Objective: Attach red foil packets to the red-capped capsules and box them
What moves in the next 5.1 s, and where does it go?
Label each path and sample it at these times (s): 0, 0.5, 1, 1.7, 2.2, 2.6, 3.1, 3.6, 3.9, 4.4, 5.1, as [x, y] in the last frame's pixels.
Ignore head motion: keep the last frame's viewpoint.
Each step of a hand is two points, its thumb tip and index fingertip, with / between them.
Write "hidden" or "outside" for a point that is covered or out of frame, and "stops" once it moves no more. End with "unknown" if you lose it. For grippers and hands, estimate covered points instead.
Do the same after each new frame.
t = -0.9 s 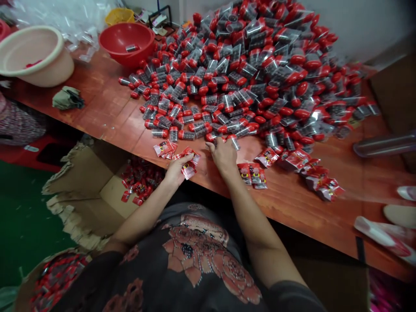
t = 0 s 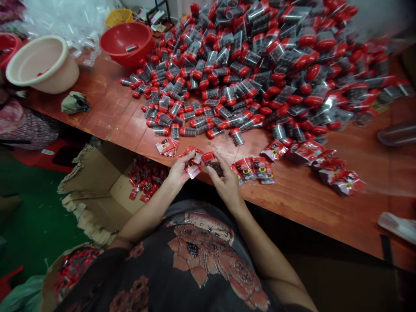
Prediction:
left hand: [195, 151]/[195, 153] [196, 151]/[196, 153] [200, 153]/[198, 152] [204, 154]/[199, 152] [203, 156]/[196, 153] [206, 160]/[198, 156] [206, 166]/[199, 160] [203, 164]/[196, 160] [207, 167]/[199, 162] [209, 164]/[202, 160] [207, 162]/[199, 159]
right hand: [209, 168]/[212, 151] [212, 168]/[216, 150] [210, 169]/[211, 154] [209, 173]/[208, 163] [214, 170]/[212, 162] [214, 168]/[214, 161] [211, 172]/[212, 163] [212, 176]/[211, 164] [214, 173]/[215, 163] stops

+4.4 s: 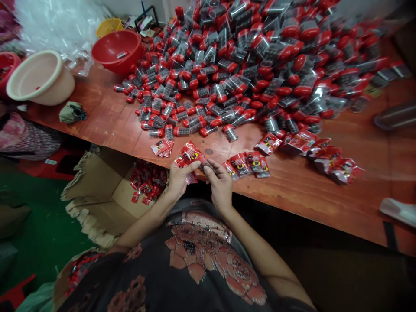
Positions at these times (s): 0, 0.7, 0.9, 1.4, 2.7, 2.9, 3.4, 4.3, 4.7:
stack of red foil packets: [188, 158] [186, 157] [190, 158] [186, 159] [188, 162] [187, 160] [184, 160] [190, 163] [194, 166]
left hand: [200, 161]/[194, 158] [198, 160]/[191, 158] [202, 161]/[196, 157] [195, 154]/[192, 154] [197, 162]/[193, 161] [197, 164]/[192, 161] [196, 168]/[190, 158] [202, 166]/[196, 163] [207, 167]/[203, 166]
right hand: [206, 167]/[207, 158] [209, 168]/[209, 159] [211, 166]/[211, 158] [212, 164]/[212, 156] [209, 166]/[209, 160] [205, 169]/[207, 161] [200, 175]/[202, 168] [205, 171]/[205, 162] [205, 173]/[205, 163]

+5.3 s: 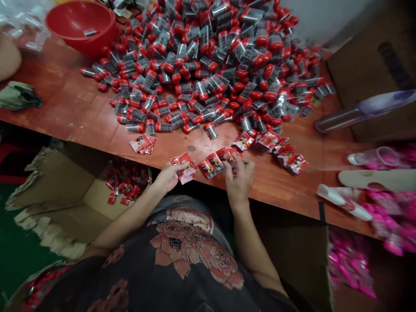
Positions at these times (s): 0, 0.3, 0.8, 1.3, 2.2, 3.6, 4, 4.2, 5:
stack of red foil packets: [184, 167] [176, 161] [164, 155] [162, 155] [168, 160] stops
red-capped capsule: [211, 131] [211, 131] [207, 130] [178, 163] [189, 160] [193, 162] [192, 162] [192, 160] [187, 162]
left hand: [190, 163]/[189, 159] [185, 159]/[181, 156] [170, 148]/[167, 148] [167, 147]/[166, 149] [173, 150]/[174, 151] stops
right hand: [221, 164]/[226, 155] [189, 161]/[185, 150] [209, 135]/[210, 133] [182, 168]/[181, 158] [192, 169]/[193, 153] [195, 170]/[197, 155] [194, 170]/[197, 156] [195, 169]/[198, 156] [190, 171]/[193, 158]

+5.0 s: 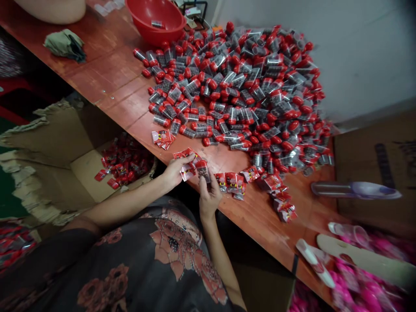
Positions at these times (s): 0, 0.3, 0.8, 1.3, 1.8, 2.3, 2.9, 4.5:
stack of red foil packets: [185, 162] [188, 161] [187, 158] [191, 157] [193, 158] [192, 159] [193, 160] [191, 162]
left hand: [195, 155]/[193, 155] [198, 158]/[195, 157] [200, 158]/[194, 156] [203, 163]/[196, 161] [204, 167]/[196, 163] [204, 173]/[198, 170] [203, 165]/[199, 160] [203, 171]/[197, 167]
right hand: [202, 180]/[208, 168] [201, 178]/[203, 169] [199, 183]/[204, 170] [197, 182]/[202, 170] [195, 183]/[201, 171] [199, 181]/[202, 176] [203, 179]/[207, 167] [196, 182]/[204, 168]

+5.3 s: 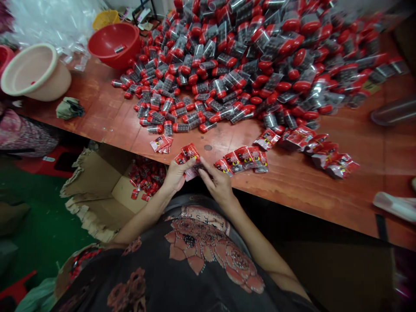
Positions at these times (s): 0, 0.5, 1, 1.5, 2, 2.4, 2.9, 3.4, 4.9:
stack of red foil packets: [187, 159] [191, 158] [189, 161] [190, 161] [188, 160] [189, 164] [198, 185] [194, 181] [194, 190]
red-capped capsule: [201, 167] [202, 170] [204, 172] [204, 172] [203, 172] [207, 173] hidden hidden hidden
red foil packet: hidden hidden [200, 155] [199, 156] [195, 159] [198, 162] [208, 188] [207, 182] [219, 163]
left hand: [198, 159]/[194, 156] [202, 163]/[199, 160] [201, 161]/[196, 157] [201, 163]/[199, 160] [205, 166]/[201, 155] [205, 173]/[202, 166] [204, 203]/[205, 191] [203, 198]/[205, 182] [196, 196]/[203, 190]
right hand: [201, 174]/[199, 159] [202, 174]/[206, 159] [209, 170]/[211, 159] [208, 170]/[207, 162] [203, 176]/[206, 161] [213, 167]/[210, 163] [216, 178]/[217, 184] [209, 187]/[211, 191] [220, 177]/[220, 173]

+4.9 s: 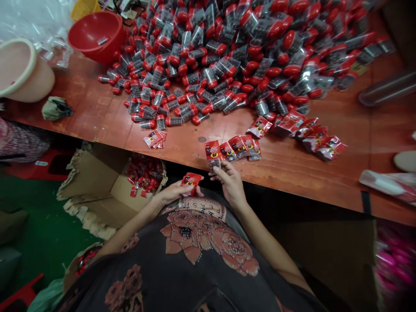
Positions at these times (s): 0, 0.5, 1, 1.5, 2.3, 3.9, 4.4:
stack of red foil packets: [190, 182] [186, 183] [188, 153] [190, 152] [201, 158] [127, 197] [159, 178]
red foil packet: [213, 153] [209, 155] [197, 155] [199, 153] hidden hidden hidden
bunch of filled red foil packets: [240, 147] [240, 147] [240, 147] [240, 147] [235, 149] [135, 183] hidden
left hand: [193, 188]/[199, 181] [189, 178]/[193, 173] [205, 160]/[198, 159] [205, 156]/[200, 156] [214, 154]/[209, 154] [131, 185]/[130, 184] [162, 173]/[163, 166]
right hand: [215, 167]/[215, 163] [212, 169]/[212, 163] [203, 169]/[206, 163] [207, 166]/[208, 154] [254, 147]/[261, 140] [122, 197]/[118, 197] unknown

